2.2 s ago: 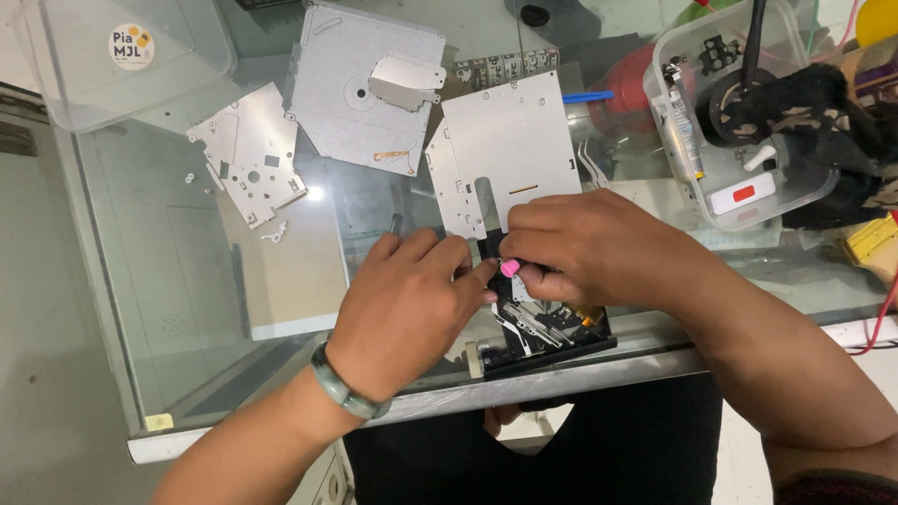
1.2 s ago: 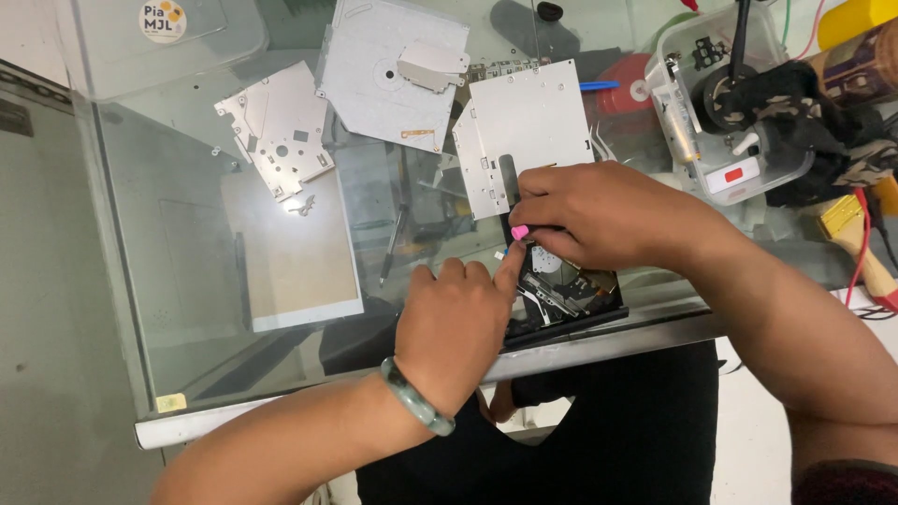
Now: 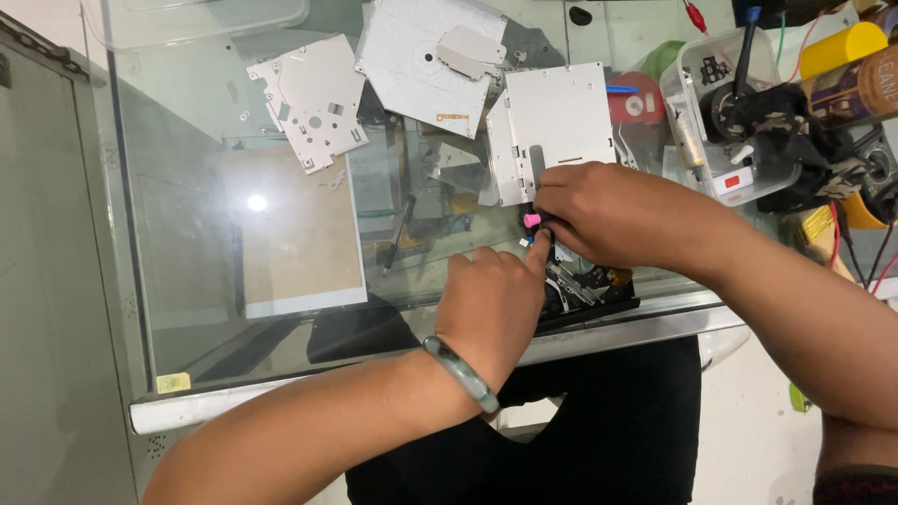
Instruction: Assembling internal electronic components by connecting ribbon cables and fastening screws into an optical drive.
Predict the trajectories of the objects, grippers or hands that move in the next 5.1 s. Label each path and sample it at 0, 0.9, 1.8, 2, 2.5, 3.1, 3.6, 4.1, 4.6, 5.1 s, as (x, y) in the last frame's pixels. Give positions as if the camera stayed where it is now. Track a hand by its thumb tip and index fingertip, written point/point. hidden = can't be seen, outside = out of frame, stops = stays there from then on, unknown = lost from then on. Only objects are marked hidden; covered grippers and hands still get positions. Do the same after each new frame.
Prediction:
black screwdriver with pink cap: (537, 223) (545, 227) (543, 224) (561, 213) (609, 245) (605, 249) (604, 252) (608, 251) (701, 195) (619, 175)
left hand: (496, 286)/(540, 236) (492, 292)/(542, 241) (493, 295)/(544, 238) (493, 290)/(544, 237) (520, 300)/(545, 238) (527, 308)/(544, 244) (500, 291)/(546, 235) (498, 288)/(545, 236) (487, 293)/(546, 236) (532, 297)/(543, 239)
right hand: (556, 222)/(557, 225) (563, 234)/(563, 234) (559, 226)/(562, 228) (562, 218)/(563, 216) (585, 241)/(556, 222) (584, 224)/(557, 225) (596, 227)/(555, 226) (588, 225)/(557, 224) (715, 206)/(669, 177) (599, 196)/(598, 172)

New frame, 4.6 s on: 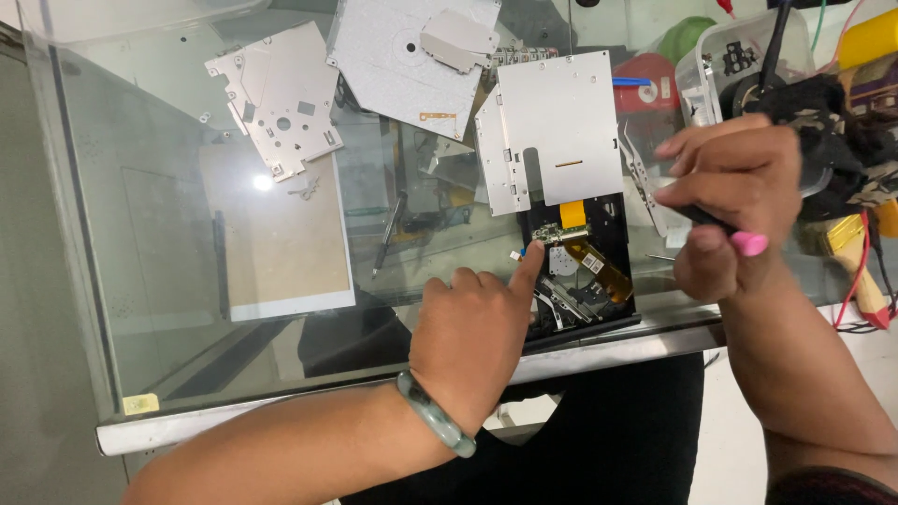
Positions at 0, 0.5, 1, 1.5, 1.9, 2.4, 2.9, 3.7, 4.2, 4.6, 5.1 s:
black screwdriver with pink cap: (702, 217) (611, 187) (606, 188) (604, 190) (604, 192) (602, 194) (601, 199) (579, 238) (569, 231) stops
left hand: (470, 306)/(534, 246) (518, 311)/(530, 249) (526, 315)/(532, 251) (527, 315)/(534, 248) (527, 317)/(534, 249) (528, 317)/(536, 250) (530, 315)/(535, 249) (529, 317)/(538, 246) (526, 324)/(534, 248) (529, 319)/(528, 249) (606, 263)/(576, 241)
right hand: (716, 234)/(667, 192) (589, 210)/(588, 184) (598, 195)/(585, 198) (599, 198)/(580, 200) (596, 199)/(581, 201) (597, 200)/(583, 202) (587, 210)/(585, 208) (560, 241)/(576, 236) (531, 222)/(599, 241) (522, 232)/(612, 242) (532, 222)/(609, 239)

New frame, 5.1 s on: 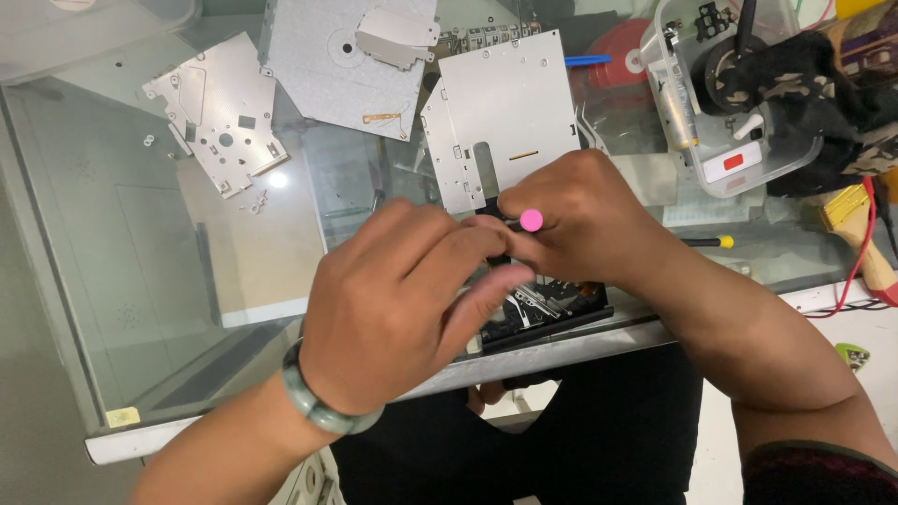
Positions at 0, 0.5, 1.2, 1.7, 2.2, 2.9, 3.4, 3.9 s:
black screwdriver with pink cap: (515, 224) (522, 225) (539, 231) (528, 236) (510, 208) (646, 149) (587, 137) (530, 161)
optical drive with silver casing and open black tray: (516, 189) (516, 189) (516, 189) (516, 189) (567, 191) (572, 193) (511, 177) (506, 166)
left hand: (527, 272)/(498, 249) (556, 241)/(532, 238) (549, 247)/(549, 237) (542, 233)/(542, 219) (491, 198)/(502, 143) (494, 220)/(538, 190) (446, 197)/(479, 170) (454, 187)/(486, 167)
right hand: (473, 224)/(556, 237) (548, 219)/(559, 235) (509, 224)/(567, 238) (508, 250)/(519, 236) (497, 230)/(546, 212) (638, 156)/(683, 184) (583, 151)/(564, 146) (520, 167)/(497, 168)

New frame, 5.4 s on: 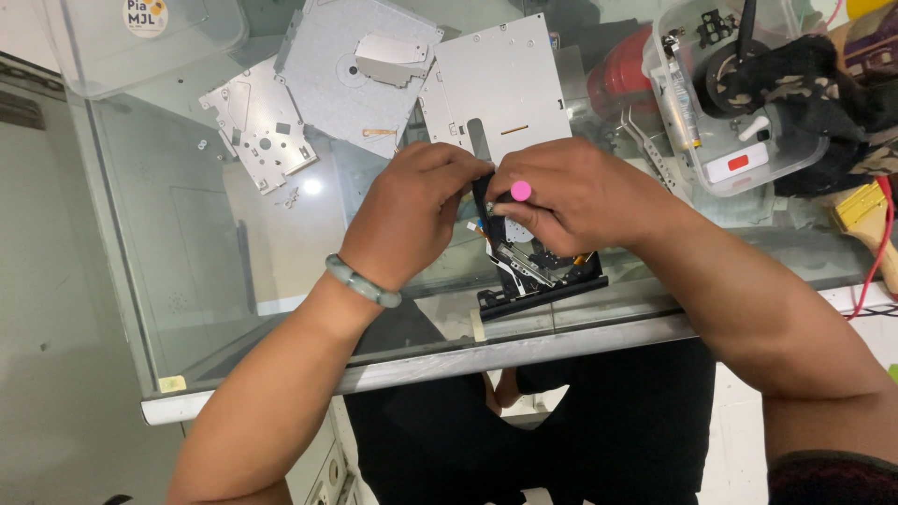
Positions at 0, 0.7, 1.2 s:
left hand: (463, 183)/(492, 169) (539, 208)/(532, 187) (527, 196)/(526, 181)
right hand: (500, 201)/(491, 200) (517, 204)/(524, 213) (494, 191)/(535, 208)

